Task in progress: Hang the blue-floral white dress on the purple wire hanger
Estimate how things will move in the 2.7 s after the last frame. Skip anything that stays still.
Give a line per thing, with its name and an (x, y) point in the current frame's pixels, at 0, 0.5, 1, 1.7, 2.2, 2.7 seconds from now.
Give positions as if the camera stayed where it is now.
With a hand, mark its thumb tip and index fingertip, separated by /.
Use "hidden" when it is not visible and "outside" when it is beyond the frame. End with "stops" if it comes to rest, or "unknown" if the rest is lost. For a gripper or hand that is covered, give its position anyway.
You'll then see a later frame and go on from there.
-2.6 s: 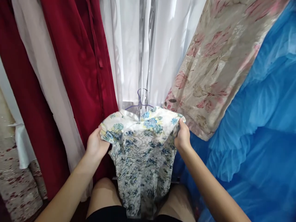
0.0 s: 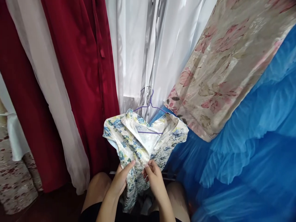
blue-floral white dress: (141, 151) (143, 151) (144, 156) (147, 149) (148, 150) (146, 158)
left hand: (134, 160)/(131, 151) (138, 162)/(136, 152) (126, 159)/(120, 155) (155, 173)/(154, 176) (151, 180)/(149, 181) (152, 116)/(152, 117)
right hand: (144, 163)/(145, 167) (146, 166)/(147, 170) (153, 165)/(153, 171) (159, 161)/(157, 165) (154, 116)/(155, 118) (153, 121)/(155, 124)

